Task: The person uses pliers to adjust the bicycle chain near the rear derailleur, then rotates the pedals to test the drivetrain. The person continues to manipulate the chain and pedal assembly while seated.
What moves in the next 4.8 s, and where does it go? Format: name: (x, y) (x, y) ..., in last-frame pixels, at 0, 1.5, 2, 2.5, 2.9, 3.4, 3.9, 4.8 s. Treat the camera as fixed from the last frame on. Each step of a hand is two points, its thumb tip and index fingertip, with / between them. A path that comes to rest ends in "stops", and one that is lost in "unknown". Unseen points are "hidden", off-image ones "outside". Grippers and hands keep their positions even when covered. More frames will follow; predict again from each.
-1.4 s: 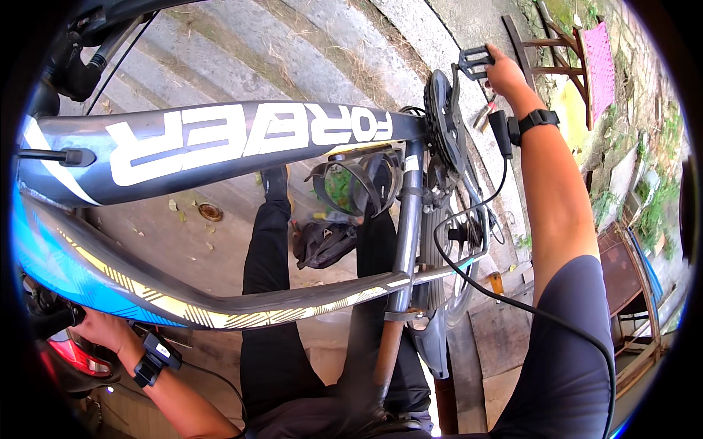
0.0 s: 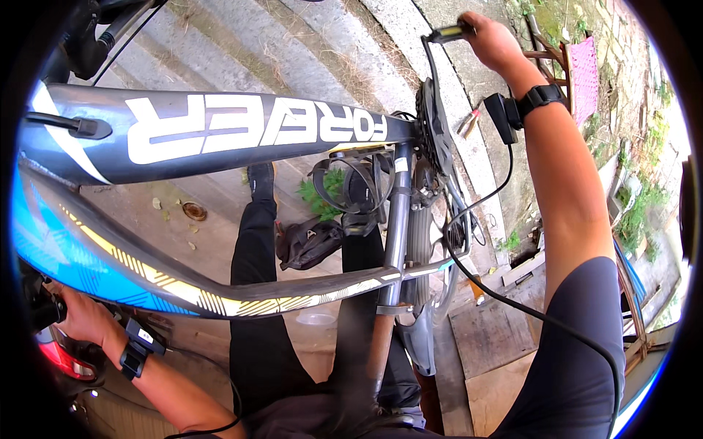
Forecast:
black bicycle pedal with crank: (453, 33) (448, 28) (480, 151) (484, 181) (442, 20) (442, 20) (441, 21) (476, 109)
left hand: (52, 278)/(51, 276) (58, 284)/(60, 281) (61, 285)/(59, 290) (60, 292)/(63, 283) (60, 287)/(64, 281) (60, 281)/(60, 278) (62, 292)/(66, 282) (68, 287)/(67, 284)
right hand: (464, 33)/(458, 19) (457, 30)/(458, 19) (484, 149)/(486, 146) (491, 185)/(501, 174) (461, 20)/(459, 19) (458, 20)/(454, 20) (458, 21)/(454, 20) (481, 111)/(482, 105)

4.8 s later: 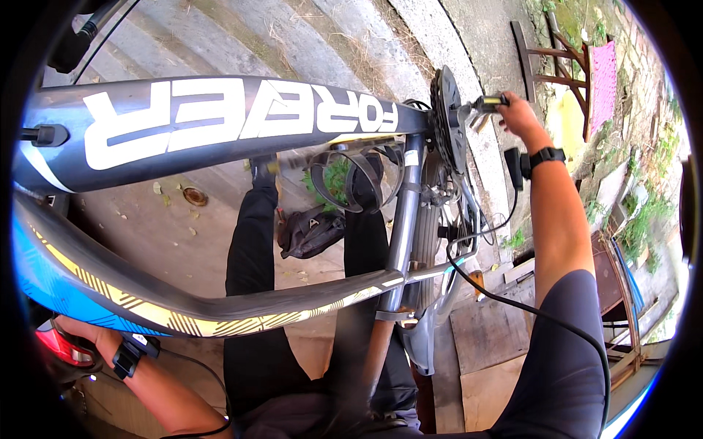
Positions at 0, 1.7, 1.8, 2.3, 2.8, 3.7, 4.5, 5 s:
grey and blue Forever bicycle: (313, 170) (316, 166) (314, 168) (309, 169) (339, 142) (275, 376) (337, 238) (262, 247)
black bicycle pedal with crank: (491, 104) (489, 82) (495, 137) (502, 197) (476, 24) stops
left hand: (63, 277)/(62, 273) (55, 277)/(52, 272) (55, 278)/(53, 274) (56, 271)/(56, 269) (57, 242)/(46, 245) unknown
right hand: (496, 106)/(497, 100) (491, 86)/(493, 78) (498, 131)/(500, 126) (514, 199)/(522, 196) (543, 146)/(552, 106) (346, 434)/(374, 403) (309, 416)/(332, 410) (308, 417)/(326, 405)

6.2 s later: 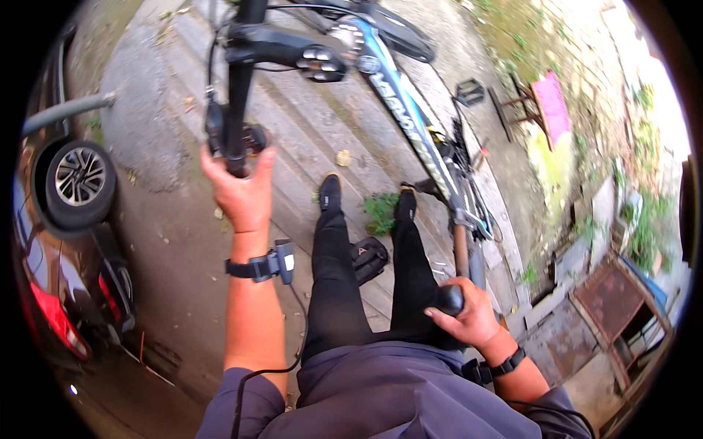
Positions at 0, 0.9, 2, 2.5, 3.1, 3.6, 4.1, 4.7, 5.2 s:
grey and blue Forever bicycle: (428, 137) (451, 150) (508, 197) (534, 248) (520, 257) (516, 238) (513, 221) (509, 202) (518, 210)
left hand: (273, 149)/(208, 142) (252, 142)/(196, 139) (296, 197)/(258, 159) (481, 346)/(503, 325) (488, 294)/(492, 273) (480, 284)/(481, 264) (471, 292)/(449, 300) (470, 298)/(444, 314) (491, 305)/(467, 320)
right hand: (428, 314)/(445, 287) (436, 313)/(449, 285) (448, 318)/(475, 285) (489, 347)/(515, 336) (497, 369)/(507, 361) (518, 369)/(528, 361) (567, 327)/(575, 315) (610, 266)/(614, 253) (614, 212)/(612, 196)

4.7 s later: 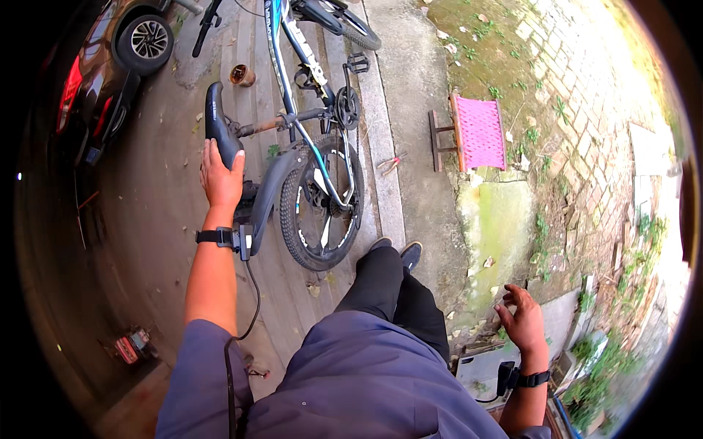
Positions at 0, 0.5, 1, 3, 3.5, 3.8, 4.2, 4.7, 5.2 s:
grey and blue Forever bicycle: (305, 93) (289, 76) (269, 72) (319, 105) (312, 105) stops
black bicycle pedal with crank: (357, 64) (357, 64) (357, 64) (357, 70) (351, 138) hidden hidden hidden hidden
left hand: (240, 154)/(212, 139) (245, 162)/(217, 148) (230, 162)/(218, 156) (257, 199)/(246, 210) (351, 129)/(343, 134) (340, 128)/(327, 133) (332, 119)/(315, 126) (333, 117)/(324, 126) (334, 117)/(325, 126)
right hand: (496, 310)/(507, 288) (469, 159)/(464, 136) (378, 74)/(368, 67) (351, 78)/(336, 77) (337, 119)/(302, 112) stops

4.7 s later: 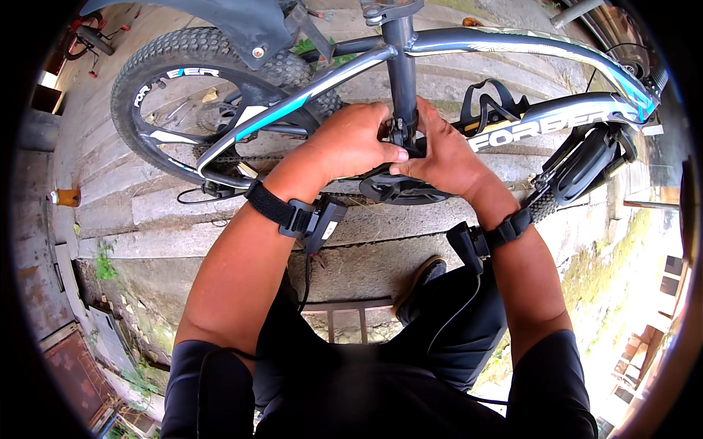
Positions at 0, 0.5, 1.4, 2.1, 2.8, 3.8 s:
grey and blue Forever bicycle: (434, 101) (431, 102) (425, 103) (428, 100) (421, 109) (423, 114)
left hand: (398, 155)/(380, 135) (399, 157)/(381, 137) (387, 169)/(385, 120) (383, 169)/(385, 118) (315, 172)/(324, 141) (292, 185)/(297, 158)
right hand: (392, 167)/(403, 96) (393, 169)/(407, 97) (409, 169)/(413, 101) (412, 159)/(409, 102) (425, 163)/(419, 107) (430, 172)/(427, 117)

